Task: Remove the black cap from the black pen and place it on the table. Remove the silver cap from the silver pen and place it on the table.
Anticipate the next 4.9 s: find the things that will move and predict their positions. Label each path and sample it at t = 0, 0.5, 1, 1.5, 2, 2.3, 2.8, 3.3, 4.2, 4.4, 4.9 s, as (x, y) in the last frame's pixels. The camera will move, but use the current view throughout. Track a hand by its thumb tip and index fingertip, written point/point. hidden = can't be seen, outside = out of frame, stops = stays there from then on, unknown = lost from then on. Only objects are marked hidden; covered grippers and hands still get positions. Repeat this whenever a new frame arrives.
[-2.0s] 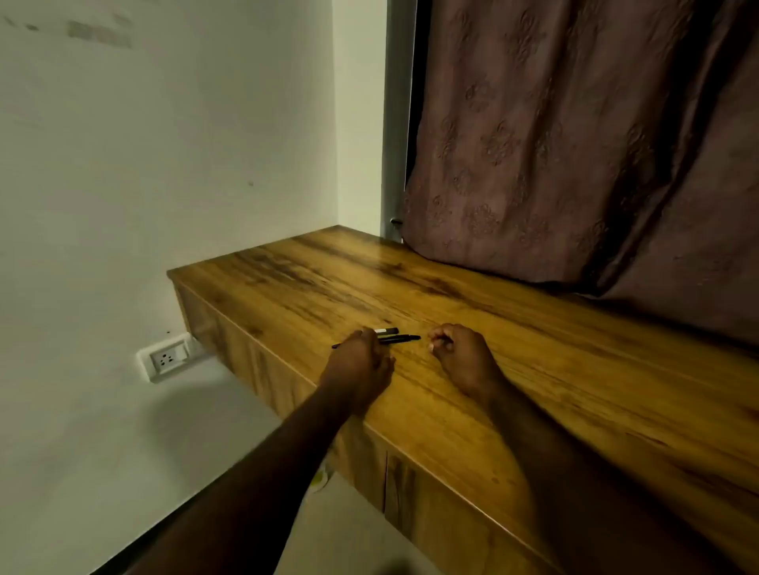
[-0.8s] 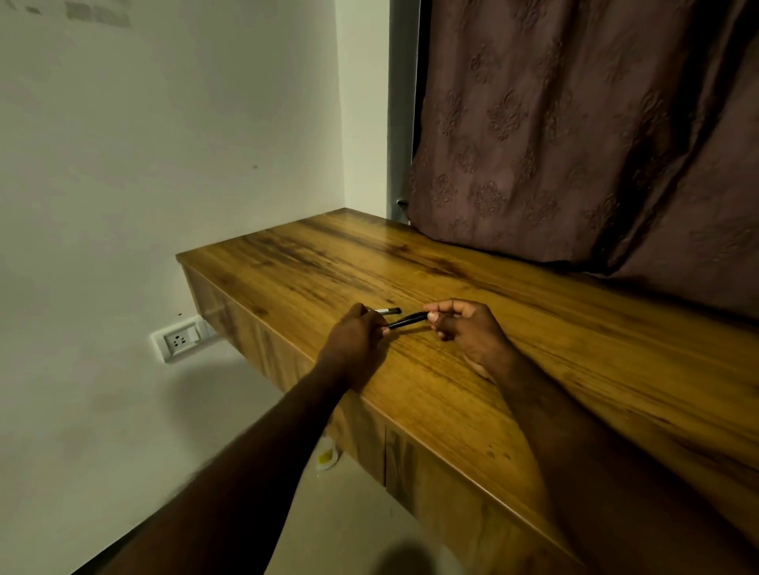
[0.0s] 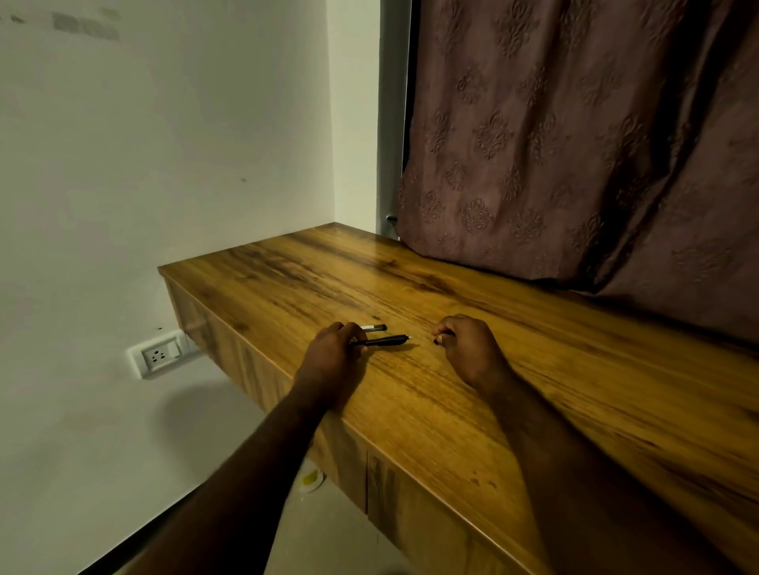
black pen: (368, 343) (354, 347) (375, 342) (367, 343) (372, 362) (380, 367) (399, 377) stops
silver pen-like lead tube: (368, 327) (368, 327) (368, 327) (368, 327) (368, 327) (368, 327) (368, 327) (364, 329) (408, 351) (418, 344) (410, 344)
square black cap of silver tube: (383, 327) (383, 327) (383, 327) (383, 327) (383, 327) (383, 327) (383, 327) (384, 328) (434, 344) (444, 341) (463, 334)
tiny eraser plug: (412, 338) (413, 350) (420, 344) (421, 348) (448, 351) stops
left hand: (365, 345)/(363, 337) (365, 349)/(365, 342) (371, 347)/(373, 347) (374, 350)/(371, 353) (372, 357)/(375, 353) (375, 357)/(378, 353) (328, 322)/(335, 323) (356, 332)/(351, 340) (396, 355)/(395, 351) (404, 345)/(406, 343) (396, 349)/(399, 350)
right hand: (443, 334)/(433, 333) (453, 324)/(449, 320) (423, 345)/(419, 341) (425, 345)/(422, 348) (448, 350)/(448, 355) (447, 351)/(447, 353) (447, 322)/(442, 323) (406, 359)/(395, 349) (436, 340)/(428, 344) (444, 340)/(439, 340) (468, 331)/(462, 339)

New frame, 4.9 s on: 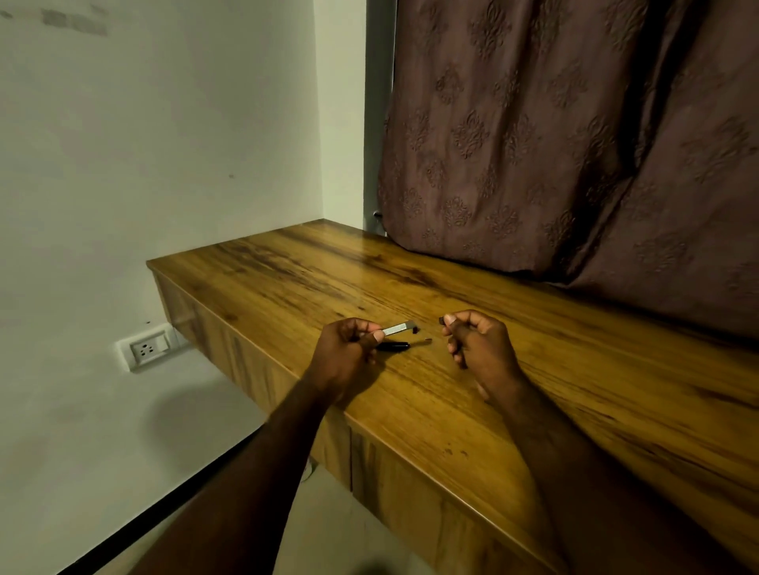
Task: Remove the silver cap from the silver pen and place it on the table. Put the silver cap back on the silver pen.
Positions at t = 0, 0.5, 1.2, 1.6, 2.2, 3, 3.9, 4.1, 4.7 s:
silver pen-like lead tube: (393, 330) (394, 331) (413, 344) (442, 328) (426, 345) (431, 344) stops
square black cap of silver tube: (442, 320) (441, 362) stops
left hand: (381, 335)/(383, 335) (380, 333)/(385, 335) (397, 343)/(402, 339) (434, 314)/(437, 308) (411, 347)/(416, 345) (414, 342)/(419, 339) (420, 344)/(425, 347) stops
right hand: (448, 318)/(442, 325) (446, 364)/(436, 356) (435, 340)/(431, 346) (454, 341)/(450, 339) (456, 331)/(443, 342) (450, 339)/(442, 344) (464, 326)/(451, 340) (460, 333)/(447, 336) (452, 340)/(446, 344)

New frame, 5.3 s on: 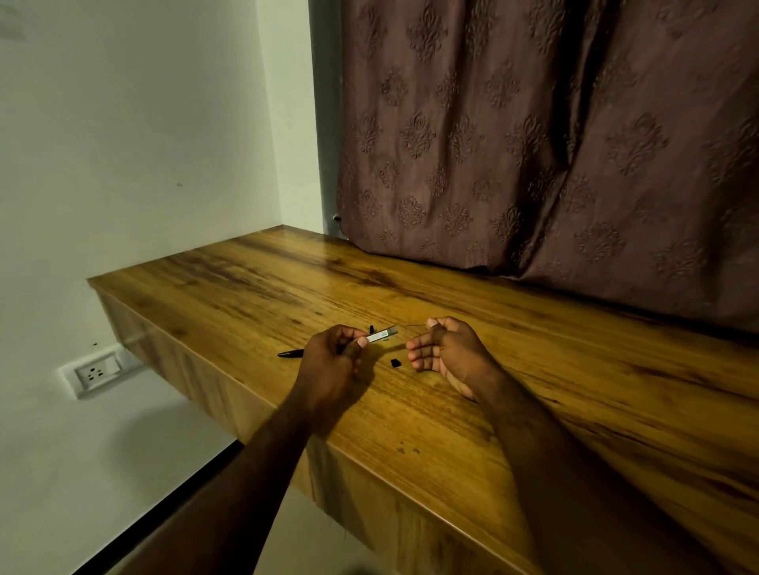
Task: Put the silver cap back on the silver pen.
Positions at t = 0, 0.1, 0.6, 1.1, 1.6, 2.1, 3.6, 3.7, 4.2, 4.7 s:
silver pen-like lead tube: (376, 337) (375, 335) (379, 337) (380, 337) (396, 336) (396, 333) (379, 333) stops
left hand: (364, 342)/(370, 345) (362, 342)/(367, 343) (368, 341)/(374, 340) (365, 343)/(372, 344) (380, 326)/(385, 327) (384, 318)/(388, 317) (363, 329)/(371, 334) stops
right hand: (426, 322)/(421, 326) (428, 321)/(423, 325) (419, 324)/(412, 327) (401, 328)/(391, 336) (409, 334)/(404, 338) (407, 334)/(402, 339) (408, 324)/(398, 334) (405, 327)/(399, 335) (402, 335)/(397, 337) (407, 330)/(404, 333)

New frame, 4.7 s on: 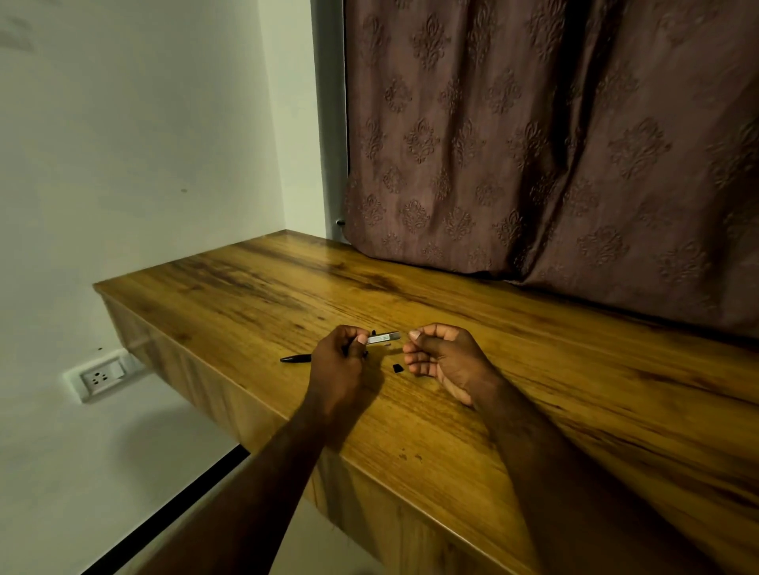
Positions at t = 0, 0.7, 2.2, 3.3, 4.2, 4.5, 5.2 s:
silver pen-like lead tube: (378, 338) (381, 341) (370, 325) (391, 341) (386, 341) (380, 341) (376, 340)
left hand: (362, 335)/(373, 339) (366, 335)/(376, 340) (356, 328)/(361, 327) (373, 334)/(381, 338) (370, 336)/(374, 342) (367, 339)/(369, 338) (360, 342)/(358, 342)
right hand: (410, 335)/(406, 338) (407, 338)/(404, 340) (382, 341)/(379, 343) (405, 340)/(401, 344) (407, 339)/(399, 343) (407, 343)/(398, 340) (400, 340)/(397, 341)

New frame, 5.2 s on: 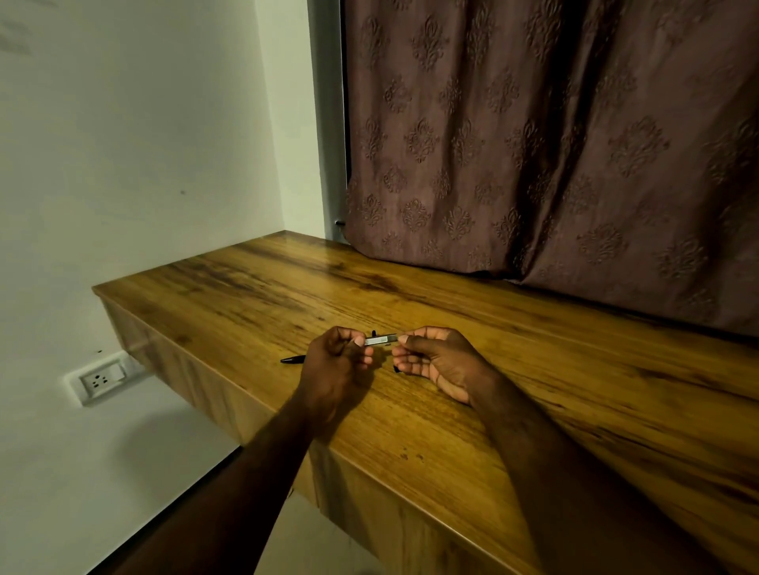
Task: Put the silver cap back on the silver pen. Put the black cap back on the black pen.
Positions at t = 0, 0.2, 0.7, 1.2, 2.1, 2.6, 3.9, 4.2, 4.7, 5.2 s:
silver pen-like lead tube: (376, 340) (376, 340) (369, 337) (368, 337) (342, 326) (342, 326) (352, 337) (360, 344) stops
square black cap of silver tube: (396, 369) (396, 369) (396, 369) (396, 369) hidden hidden hidden hidden (389, 334) (386, 334)
left hand: (360, 343)/(357, 342) (363, 343)/(365, 341) (358, 336)/(361, 336) (355, 334)/(362, 335) (325, 329)/(328, 328) (325, 329)/(330, 329) (338, 339)/(342, 341) (344, 340)/(348, 347) (344, 335)/(350, 341) (342, 332)/(350, 338)
right hand: (400, 340)/(397, 341) (400, 341)/(398, 344) (427, 328)/(425, 332) (421, 327)/(418, 330) (390, 340)/(395, 351) (389, 342)/(396, 351) (391, 373)/(397, 369) (389, 353)/(393, 356) (393, 333)/(390, 328) (388, 334)/(383, 329)

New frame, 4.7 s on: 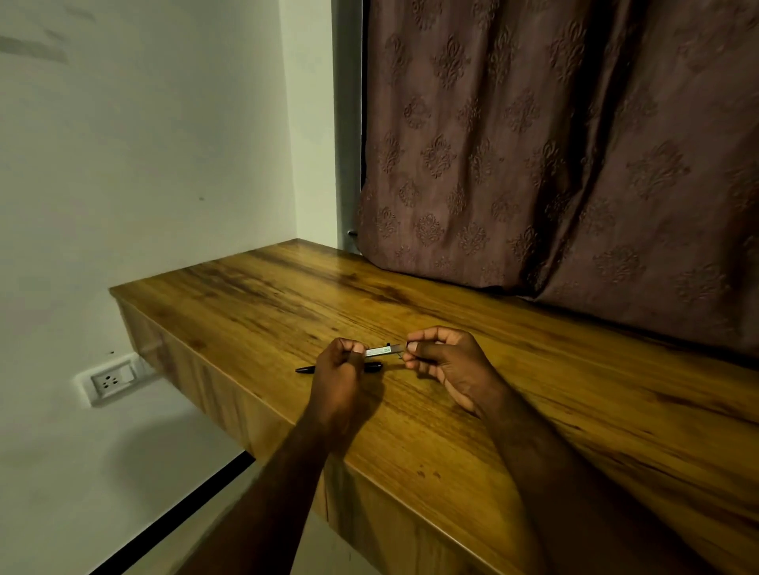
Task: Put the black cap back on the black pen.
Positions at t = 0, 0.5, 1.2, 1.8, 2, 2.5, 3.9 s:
silver pen-like lead tube: (378, 351) (378, 351) (391, 357) (395, 367) (381, 373) (347, 376) (321, 329)
square black cap of silver tube: (407, 347) (403, 347) (411, 356) (410, 361) hidden hidden (341, 328)
left hand: (361, 346)/(367, 353) (359, 344)/(367, 350) (371, 350)/(377, 361) (393, 365)/(389, 377) (381, 377)/(373, 405) (341, 383)/(333, 415) (309, 328)/(302, 339)
right hand: (410, 346)/(406, 341) (405, 347)/(400, 342) (408, 356)/(406, 350) (409, 360)/(407, 356) (393, 365)/(391, 360) (360, 370)/(357, 365) (376, 341)/(373, 357)

